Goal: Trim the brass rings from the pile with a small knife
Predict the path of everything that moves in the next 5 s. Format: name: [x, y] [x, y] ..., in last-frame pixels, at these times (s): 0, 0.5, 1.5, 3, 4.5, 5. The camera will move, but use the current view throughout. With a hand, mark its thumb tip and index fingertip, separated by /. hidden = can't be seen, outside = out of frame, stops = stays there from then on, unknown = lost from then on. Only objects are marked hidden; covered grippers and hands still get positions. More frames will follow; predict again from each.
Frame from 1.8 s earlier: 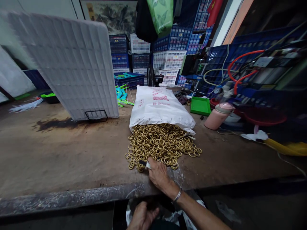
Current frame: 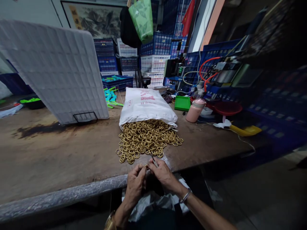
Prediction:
small knife with white-wrapped handle: [155, 162] [153, 160] [152, 161] [148, 162] [149, 154] [148, 154]
left hand: [147, 166]/[147, 172] [144, 165]/[143, 168] [144, 170]/[147, 166] [145, 168]/[145, 174] [141, 157]/[142, 160] [141, 156]/[143, 164]
right hand: [149, 163]/[149, 167] [147, 162]/[147, 167] [147, 165]/[148, 171] [152, 167]/[148, 166] [144, 154]/[145, 158] [142, 154]/[144, 159]

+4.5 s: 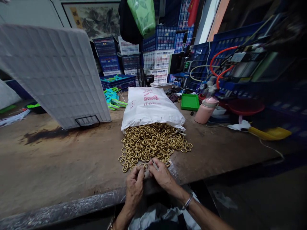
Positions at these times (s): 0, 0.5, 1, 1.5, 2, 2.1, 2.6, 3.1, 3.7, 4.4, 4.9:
small knife with white-wrapped handle: [154, 165] [153, 164] [152, 162] [147, 169] [141, 166] [138, 165] [135, 163] [149, 155] [145, 164] [147, 161] [149, 164]
brass ring: hidden hidden hidden hidden [131, 196] [127, 194] [123, 192] hidden hidden hidden hidden
brass ring: [145, 167] [143, 167] [143, 166] [142, 168] [134, 180] [130, 181] [126, 186] hidden hidden hidden hidden
left hand: [145, 169]/[146, 172] [145, 168]/[147, 177] [144, 168]/[145, 174] [142, 167]/[142, 174] [133, 177]/[137, 182] [130, 177]/[133, 180] [126, 175]/[128, 180] [135, 165]/[135, 164] [140, 169]/[138, 175] [140, 168]/[140, 173] [137, 168]/[138, 173]
right hand: [148, 165]/[149, 168] [146, 164]/[149, 170] [146, 163]/[147, 169] [150, 174]/[146, 174] [147, 168]/[142, 166] [143, 168]/[138, 164] [140, 165]/[137, 163] [141, 161]/[143, 162] [140, 163]/[140, 166] [139, 164]/[141, 168] [144, 165]/[143, 169]

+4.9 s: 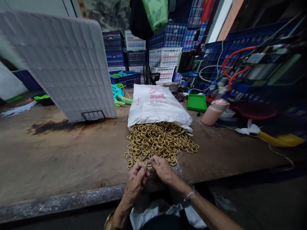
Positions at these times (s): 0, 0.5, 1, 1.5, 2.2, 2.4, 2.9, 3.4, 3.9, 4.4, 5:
small knife with white-wrapped handle: [156, 162] [151, 168] [150, 168] [153, 164] [156, 163] [156, 161] [156, 159] [156, 159] [151, 167] [145, 154] [138, 150]
brass ring: hidden hidden hidden hidden hidden hidden hidden hidden hidden [135, 187] [127, 183]
brass ring: [146, 165] [146, 167] [145, 166] [130, 179] hidden hidden hidden hidden hidden hidden hidden
brass ring: hidden hidden hidden hidden [148, 166] [149, 168] [148, 166] [147, 165] [145, 166] [138, 172] [129, 176]
left hand: [146, 165]/[145, 170] [146, 167]/[145, 172] [147, 168]/[145, 173] [133, 164]/[135, 169] [141, 166]/[141, 165] [148, 166]/[147, 166] [148, 165]/[147, 169] [147, 165]/[148, 172] [147, 165]/[146, 172] [137, 168]/[141, 174] [130, 165]/[132, 168]
right hand: [151, 162]/[150, 166] [157, 174]/[149, 172] [157, 173]/[150, 170] [157, 168]/[153, 166] [151, 164]/[153, 169] [150, 166]/[152, 170] [148, 161]/[151, 166] [149, 160]/[150, 166] [155, 173]/[149, 170] [150, 158]/[146, 156] [141, 152]/[139, 152]

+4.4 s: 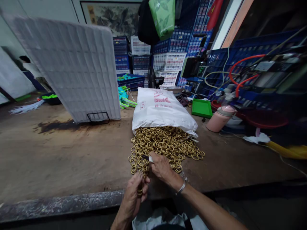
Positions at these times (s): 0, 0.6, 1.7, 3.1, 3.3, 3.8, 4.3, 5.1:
small knife with white-wrapped handle: [149, 158] [142, 154] [160, 163] [155, 162] [145, 158] [141, 156] [136, 156] [157, 157]
brass ring: [140, 193] [131, 188] hidden hidden [138, 195] [131, 192] hidden hidden
brass ring: hidden [132, 185] hidden hidden [138, 191] [131, 189] hidden hidden
brass ring: [143, 177] [133, 180] hidden hidden hidden hidden hidden hidden
brass ring: hidden hidden [151, 169] [149, 175] [141, 177] [133, 182] hidden hidden
left hand: [142, 173]/[146, 179] [135, 170]/[136, 172] [152, 169]/[151, 176] [147, 175]/[148, 179] [141, 173]/[143, 177] [134, 173]/[136, 175] [136, 173]/[134, 177] [150, 161]/[148, 164]
right hand: [154, 162]/[150, 160] [145, 156]/[143, 156] [153, 164]/[155, 170] [160, 166]/[156, 165] [150, 161]/[147, 159] [145, 158]/[143, 156] [141, 156]/[140, 156] [151, 159]/[151, 166]

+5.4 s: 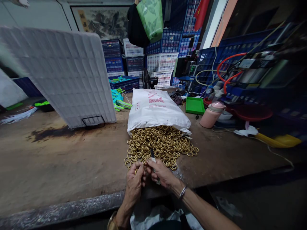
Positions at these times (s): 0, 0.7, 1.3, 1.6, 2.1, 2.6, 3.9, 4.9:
small knife with white-wrapped handle: [153, 157] [152, 162] [147, 169] [149, 162] [136, 155] [144, 159] [151, 167] [162, 169]
brass ring: [145, 165] [145, 167] [142, 170] [142, 173] [128, 175] hidden hidden hidden
brass ring: hidden hidden hidden hidden hidden hidden [147, 171] [155, 177]
left hand: [144, 164]/[144, 166] [143, 167]/[143, 172] [142, 167]/[141, 172] [140, 171]/[140, 176] [127, 172]/[129, 171] [134, 165]/[135, 165] [146, 166]/[149, 172] [155, 178]/[155, 182]
right hand: [147, 160]/[147, 165] [148, 163]/[148, 169] [152, 174]/[147, 172] [154, 165]/[151, 164] [142, 155]/[140, 155] [148, 163]/[142, 160] [154, 171]/[151, 171] [156, 170]/[157, 176]

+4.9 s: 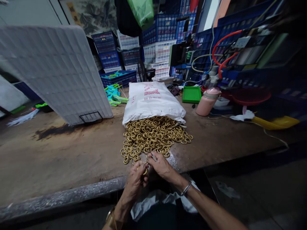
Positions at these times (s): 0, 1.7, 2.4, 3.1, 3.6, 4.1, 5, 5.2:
small knife with white-wrapped handle: [153, 157] [147, 159] [160, 162] [160, 158] [161, 159] [155, 165] [147, 152] [144, 149]
brass ring: hidden hidden [153, 167] [152, 164] [153, 163] [152, 163] [145, 167] [142, 167]
right hand: [148, 158]/[149, 163] [155, 160]/[150, 157] [156, 166]/[157, 169] [154, 161]/[155, 165] [156, 160]/[155, 165] [160, 172]/[153, 168] [152, 156]/[149, 151] [150, 152]/[147, 149]

